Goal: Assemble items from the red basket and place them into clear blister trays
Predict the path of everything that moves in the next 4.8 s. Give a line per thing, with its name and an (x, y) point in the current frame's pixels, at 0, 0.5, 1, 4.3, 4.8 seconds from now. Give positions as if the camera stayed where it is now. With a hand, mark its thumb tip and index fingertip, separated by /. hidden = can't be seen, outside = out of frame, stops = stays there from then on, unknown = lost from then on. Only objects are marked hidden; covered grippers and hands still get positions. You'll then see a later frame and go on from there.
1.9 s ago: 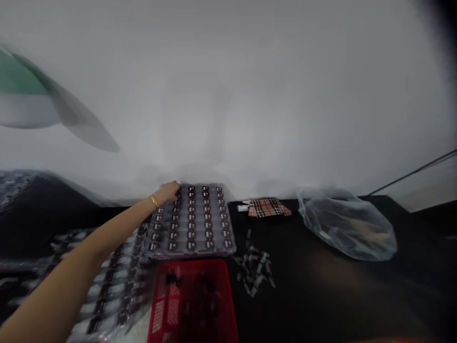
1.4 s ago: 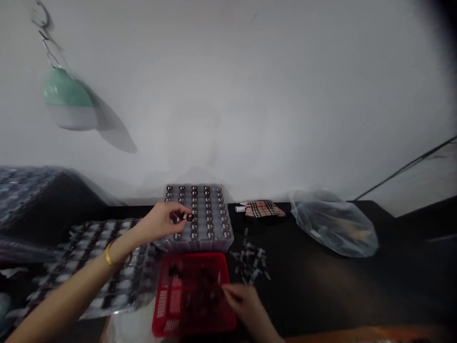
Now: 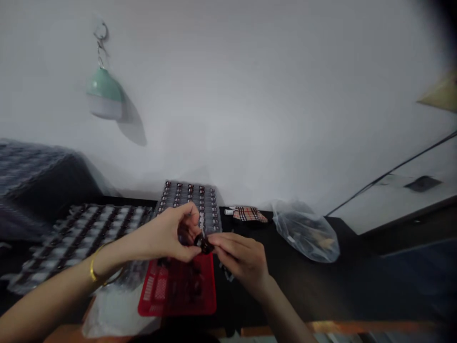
dark brown plastic housing: (201, 243) (199, 243) (179, 250) hidden hidden
small dark insert with clear tab: (207, 244) (204, 246) (181, 251) hidden hidden
dark brown plastic housing: hidden hidden hidden (194, 185) (199, 198)
left hand: (197, 252)/(193, 229) (198, 254)/(189, 227) (183, 260)/(169, 238) (195, 190)/(194, 188) (198, 201)/(201, 197)
right hand: (217, 245)/(205, 243) (213, 249)/(200, 245) (193, 261)/(179, 253) unknown

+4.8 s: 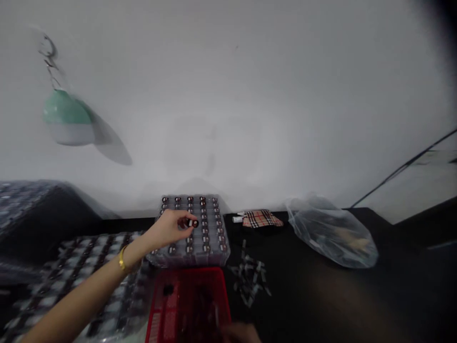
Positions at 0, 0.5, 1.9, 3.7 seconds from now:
dark brown plastic housing: (193, 223) (176, 306) (180, 324) (138, 253)
small dark insert with clear tab: (218, 326) (191, 284) (189, 330) (139, 253)
left hand: (192, 227)/(196, 221) (170, 320)/(166, 287) outside/(169, 304) (138, 257)/(138, 258)
right hand: (215, 326)/(212, 322) (201, 289)/(188, 286) (203, 325)/(186, 331) outside

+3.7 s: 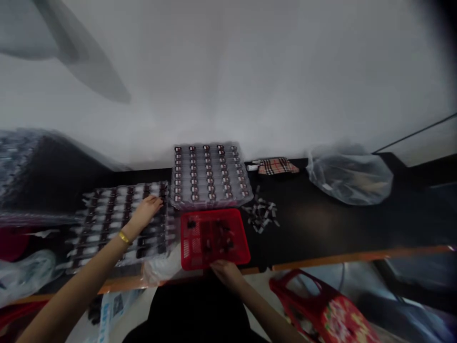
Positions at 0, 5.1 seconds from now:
left hand: (162, 205)/(162, 206) (220, 173)/(221, 168)
right hand: (213, 268)/(207, 269) (249, 232)/(244, 231)

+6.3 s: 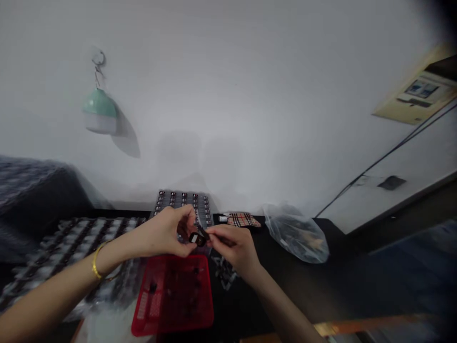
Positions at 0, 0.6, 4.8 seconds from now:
small dark insert with clear tab: (203, 232) (207, 241) hidden
left hand: (194, 246)/(189, 231) (202, 247)/(189, 225) (205, 199)/(209, 196)
right hand: (210, 235)/(202, 233) (216, 243)/(203, 239) (209, 276)/(208, 280)

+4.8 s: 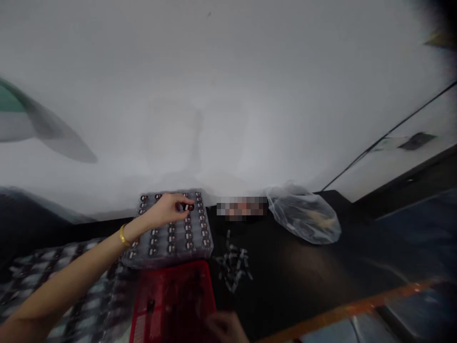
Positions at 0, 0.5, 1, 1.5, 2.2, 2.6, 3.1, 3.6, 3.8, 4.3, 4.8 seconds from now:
dark brown plastic housing: (189, 207) (172, 318) (161, 342) outside outside outside outside (176, 302) (185, 286) (170, 288) outside
small dark insert with clear tab: (202, 318) (186, 296) outside outside outside outside outside (178, 300) (186, 283) (170, 285) outside
left hand: (187, 210)/(194, 203) (167, 336)/(178, 274) outside/(163, 289) outside/(156, 276) outside/(150, 280) outside/(148, 294) outside/(161, 285) (178, 318)/(166, 256) (181, 311)/(171, 257) (170, 305)/(164, 265) outside
right hand: (205, 307)/(205, 309) (199, 299)/(188, 297) (188, 336)/outside outside outside outside outside (179, 318)/(172, 310) (184, 298)/(185, 283) (173, 298)/(173, 285) outside

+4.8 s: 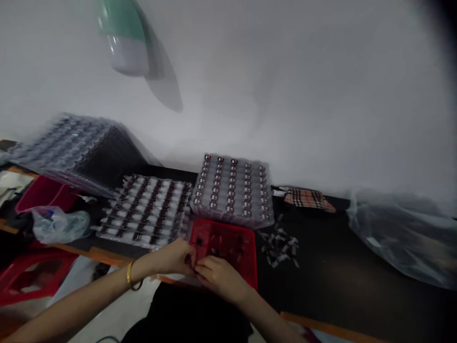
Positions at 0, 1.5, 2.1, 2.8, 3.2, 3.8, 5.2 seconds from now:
dark brown plastic housing: (191, 263) (182, 217) hidden hidden hidden hidden hidden
small dark insert with clear tab: (193, 265) (183, 217) hidden hidden hidden hidden hidden
dark brown plastic housing: hidden hidden hidden (239, 158) (264, 182) (309, 283) (297, 304)
small dark insert with clear tab: hidden hidden hidden hidden (279, 257) (324, 275) (308, 315)
left hand: (191, 274)/(195, 275) (183, 217)/(181, 217) (234, 161)/(233, 161) (238, 160)/(240, 158) (265, 185)/(265, 180) (304, 296)/(297, 255) (308, 335)/(261, 257)
right hand: (196, 278)/(191, 274) (235, 235)/(235, 235) unknown

